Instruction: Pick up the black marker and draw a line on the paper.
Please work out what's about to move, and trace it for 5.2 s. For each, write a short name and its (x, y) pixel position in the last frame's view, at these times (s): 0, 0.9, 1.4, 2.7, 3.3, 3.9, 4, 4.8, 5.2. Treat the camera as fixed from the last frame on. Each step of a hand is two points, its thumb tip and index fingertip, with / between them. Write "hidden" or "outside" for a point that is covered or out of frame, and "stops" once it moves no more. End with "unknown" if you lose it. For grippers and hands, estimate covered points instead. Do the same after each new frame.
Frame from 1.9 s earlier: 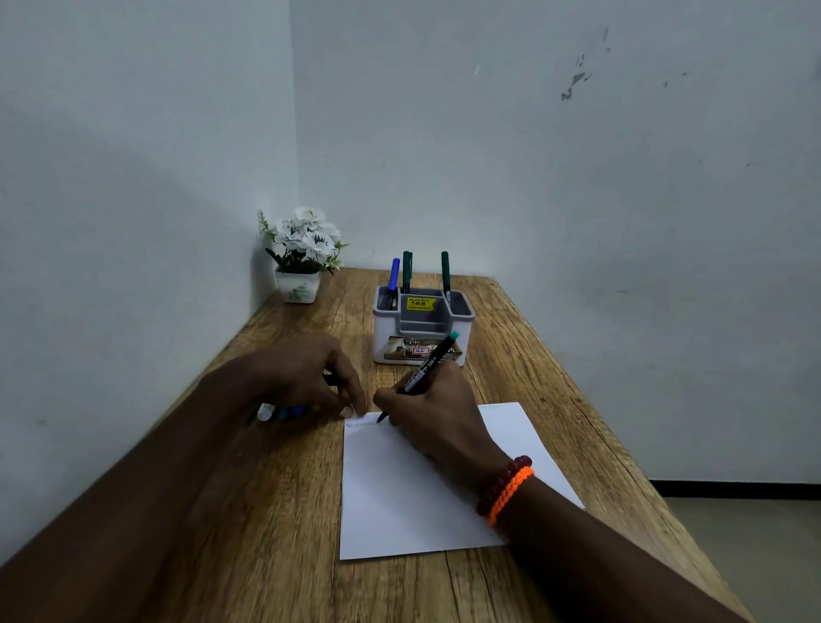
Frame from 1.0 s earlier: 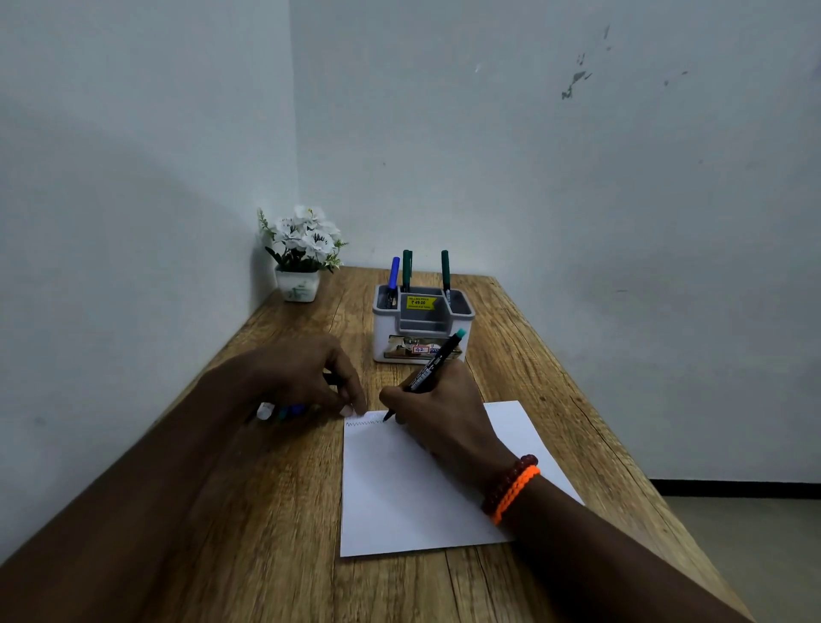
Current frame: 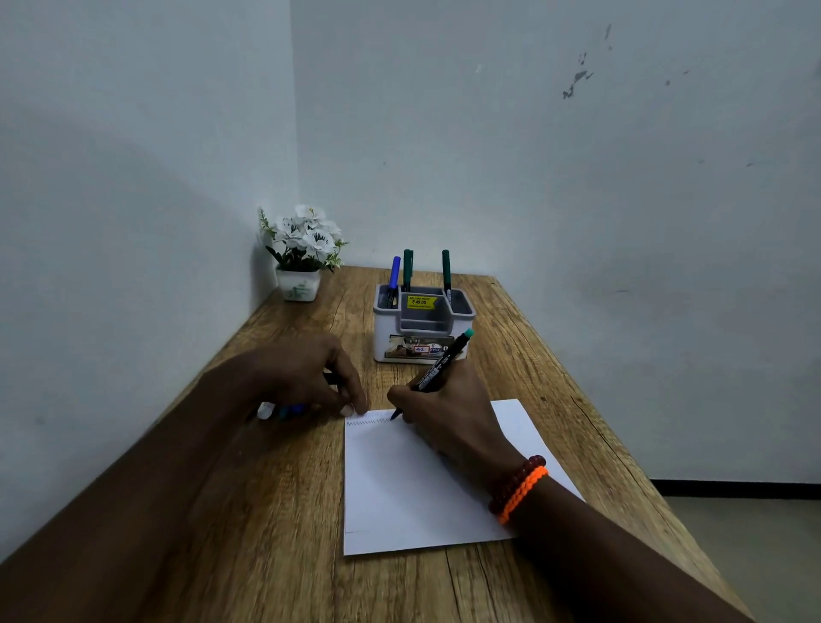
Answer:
black marker with teal end: (435, 370) (440, 370) (444, 370) (471, 356) (482, 336) (484, 333) (481, 333) (461, 344) (444, 338)
black marker cap: (332, 378) (331, 377) (332, 378) (333, 378) (367, 331) (399, 329) (402, 330) (415, 339) (404, 334)
left hand: (348, 407)/(368, 408) (348, 410)/(369, 410) (350, 410)/(369, 409) (347, 409)/(366, 408) (387, 331)/(403, 328) (386, 315)/(388, 321) (389, 322)/(390, 322) (401, 347)/(402, 333) (383, 342)/(387, 323)
right hand: (392, 389)/(411, 365) (398, 389)/(411, 377) (403, 386)/(414, 379) (434, 369)/(435, 385) (437, 349)/(435, 351) (462, 327)/(447, 325) (460, 328)/(445, 323) (432, 343)/(424, 343) (429, 340)/(431, 338)

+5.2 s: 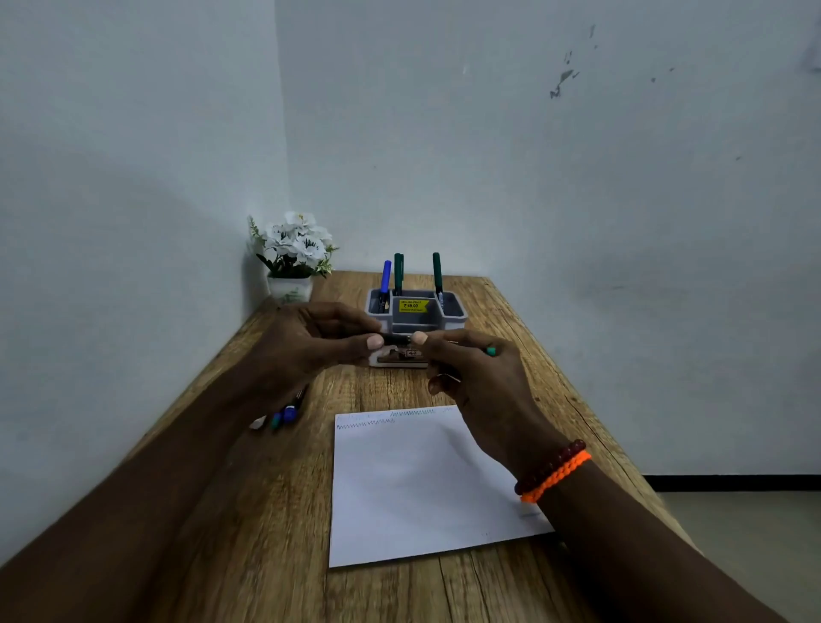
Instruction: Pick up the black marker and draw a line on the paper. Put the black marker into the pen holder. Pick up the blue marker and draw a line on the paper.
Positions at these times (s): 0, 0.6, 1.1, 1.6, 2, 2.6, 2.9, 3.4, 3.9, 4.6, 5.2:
black marker with teal end: (434, 342) (386, 392) (404, 243) (377, 269) (376, 281) stops
thick blue marker with silver band: (296, 399) (296, 399) (296, 399) (296, 399) (296, 399) (307, 388) (313, 390) (382, 369) (433, 382) (426, 378) (442, 391)
black marker cap: (393, 339) (384, 339) (414, 205) (377, 248) (376, 265) stops
wide blue marker cap: hidden hidden hidden hidden hidden (322, 356) (326, 360) (388, 318) (403, 333) (390, 339) (365, 377)
left hand: (372, 347)/(377, 328) (367, 313)/(369, 330) (331, 342)/(321, 344) (332, 342)/(319, 348) (319, 343)/(313, 344) (325, 360)/(316, 358) (334, 363)/(312, 362) (387, 329)/(385, 349) (406, 348)/(412, 349) (401, 344)/(409, 344) (377, 362)/(376, 388)
right hand: (419, 344)/(422, 342) (389, 389)/(391, 346) (407, 222)/(423, 196) (376, 268)/(377, 242) (384, 260)/(393, 244) (398, 408)/(406, 411) (399, 404)/(406, 409) (408, 354)/(402, 361) (424, 342)/(407, 372) (415, 355)/(409, 391) (433, 360)/(424, 355)

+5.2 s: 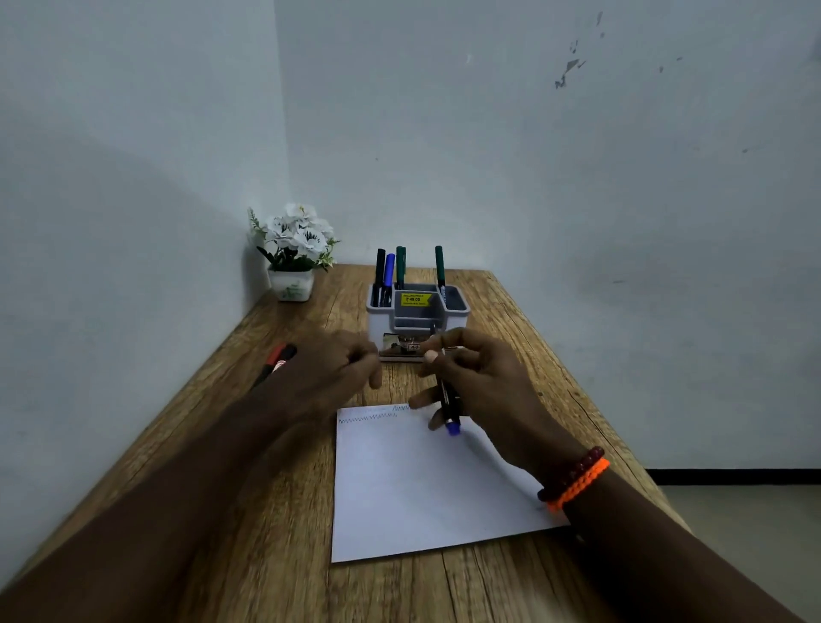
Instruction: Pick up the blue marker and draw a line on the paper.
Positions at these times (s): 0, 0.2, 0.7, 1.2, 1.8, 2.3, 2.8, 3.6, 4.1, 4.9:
thick blue marker with silver band: (445, 385) (445, 372) (468, 369) (457, 375) (450, 380) (450, 379) (453, 379) (458, 376) (461, 376) (468, 373)
wide blue marker cap: (366, 371) (359, 383) (360, 388) stops
left hand: (379, 355)/(378, 382) (403, 425)/(399, 390) (406, 434)/(401, 401) (405, 434)/(401, 402) (405, 432)/(401, 402) (405, 434)/(401, 402) stops
right hand: (435, 354)/(426, 349) (453, 349)/(427, 328) (436, 341)/(431, 369) (428, 385)/(434, 399) (418, 392)/(424, 396) (417, 393)/(423, 396) (418, 388)/(426, 384) (420, 383)/(432, 381) (420, 382)/(436, 381) (428, 380)/(444, 389)

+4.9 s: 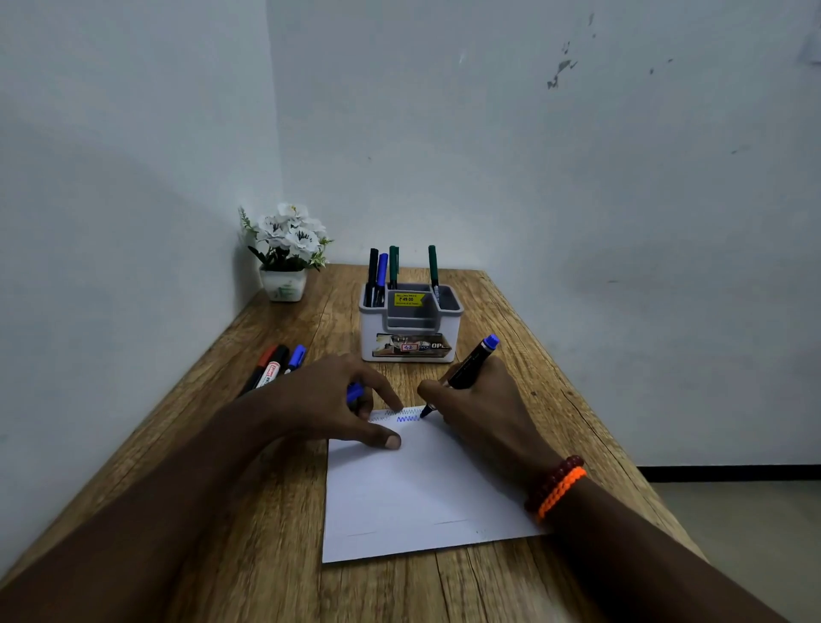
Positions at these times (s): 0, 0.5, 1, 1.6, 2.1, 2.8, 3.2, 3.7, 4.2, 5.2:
thick blue marker with silver band: (462, 374) (465, 374) (469, 371) (472, 370) (476, 369) (480, 367) (483, 367) (486, 366) (490, 349) (473, 344)
wide blue marker cap: (353, 392) (353, 392) (353, 392) (354, 392) (353, 393) (354, 393) (354, 392) (353, 393) (353, 330) (392, 340)
left hand: (399, 432)/(401, 401) (399, 432)/(401, 401) (399, 431)/(401, 402) (400, 431)/(402, 400) (399, 431)/(401, 401) (399, 431)/(403, 401) (399, 431)/(403, 401) (400, 433)/(403, 403) (360, 336)/(392, 332) (392, 350)/(397, 333)
right hand: (421, 381)/(437, 389) (423, 380)/(444, 383) (424, 378)/(448, 385) (432, 377)/(450, 391) (435, 374)/(456, 385) (438, 375)/(456, 388) (439, 374)/(459, 387) (446, 372)/(464, 385) (453, 351)/(453, 359) (462, 340)/(443, 342)

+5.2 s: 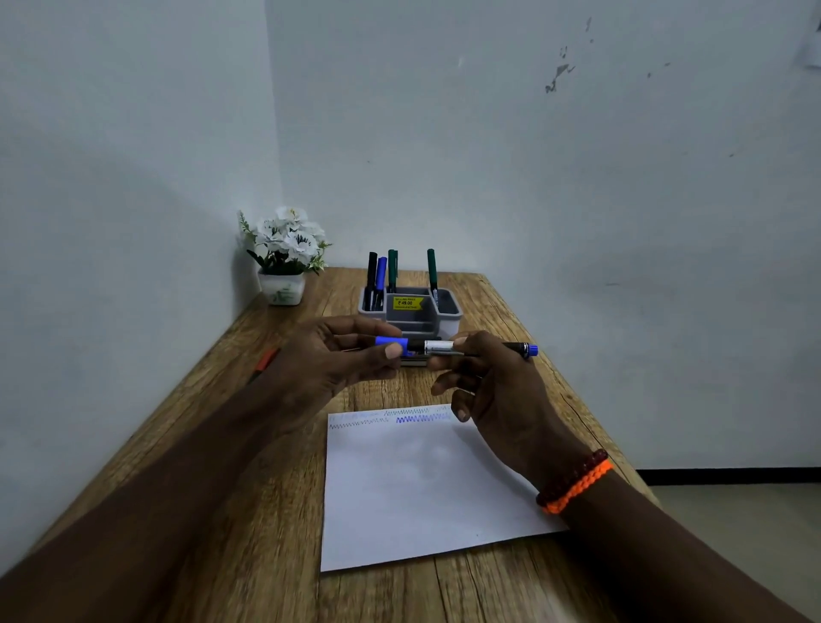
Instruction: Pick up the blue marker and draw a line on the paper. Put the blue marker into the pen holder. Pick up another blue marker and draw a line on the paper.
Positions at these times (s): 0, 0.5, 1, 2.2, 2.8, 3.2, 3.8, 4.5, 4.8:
thick blue marker with silver band: (472, 348) (453, 354) (440, 353) (412, 227) (400, 271) stops
thin blue marker with teal end: (291, 367) (291, 367) (291, 367) (291, 367) (291, 367) (291, 367) (285, 391) (320, 361) (412, 390)
wide blue marker cap: (391, 344) (396, 355) (383, 353) (417, 189) (399, 256) stops
narrow blue marker cap: (295, 359) (295, 359) (295, 359) (295, 359) (295, 359) (298, 359) (302, 359) (328, 317) (383, 333)
left hand: (391, 354)/(396, 337) (400, 364)/(401, 345) (387, 365)/(394, 346) (391, 370)/(385, 373) (386, 367)/(378, 370) (310, 331)/(309, 325) (311, 359)/(298, 354) (328, 309)/(336, 320) (383, 340)/(389, 338)
right hand: (461, 344)/(442, 346) (442, 348)/(429, 351) (433, 352)/(426, 352) (411, 208)/(419, 180) (395, 270)/(402, 242) (392, 312)/(399, 314) (390, 389)/(401, 389) (387, 367)/(395, 378) (398, 343)/(381, 359)

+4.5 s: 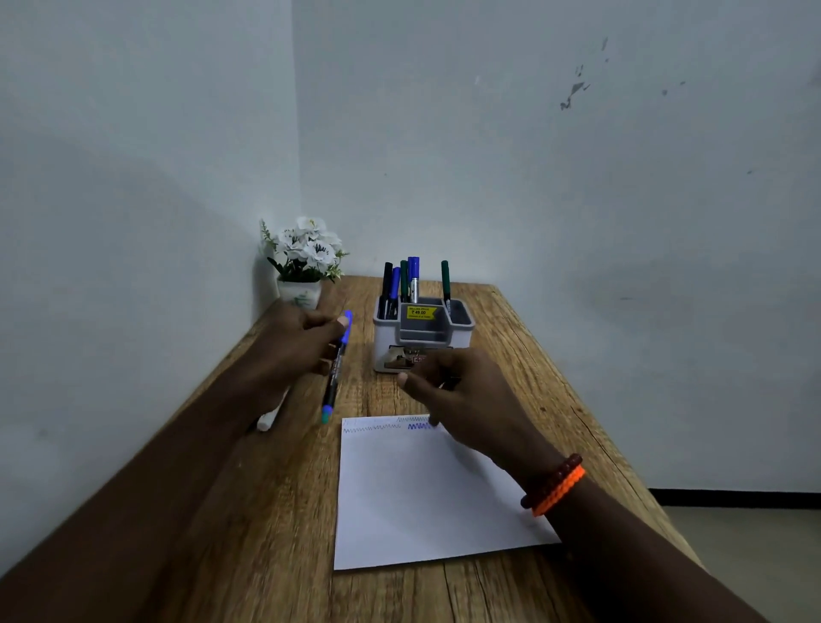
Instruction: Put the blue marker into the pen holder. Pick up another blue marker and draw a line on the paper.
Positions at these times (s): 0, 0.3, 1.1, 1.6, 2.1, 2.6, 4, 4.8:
thin blue marker with teal end: (336, 367) (425, 398) (423, 385) (483, 389) (531, 381) (518, 386) stops
narrow blue marker cap: (345, 325) (398, 342) (390, 344) (399, 377) (408, 411) stops
left hand: (345, 317)/(353, 328) (398, 348)/(404, 347) (401, 348)/(403, 354) (380, 343)/(390, 360) (452, 439)/(444, 411) (452, 440)/(443, 413) (456, 446)/(450, 410) (456, 446)/(449, 411)
right hand: (402, 375)/(409, 386) (413, 352)/(395, 367) (414, 358)/(400, 369) (480, 363)/(453, 350) (488, 362)/(477, 380) (476, 401)/(481, 412) (474, 401)/(483, 410) (475, 396)/(487, 403)

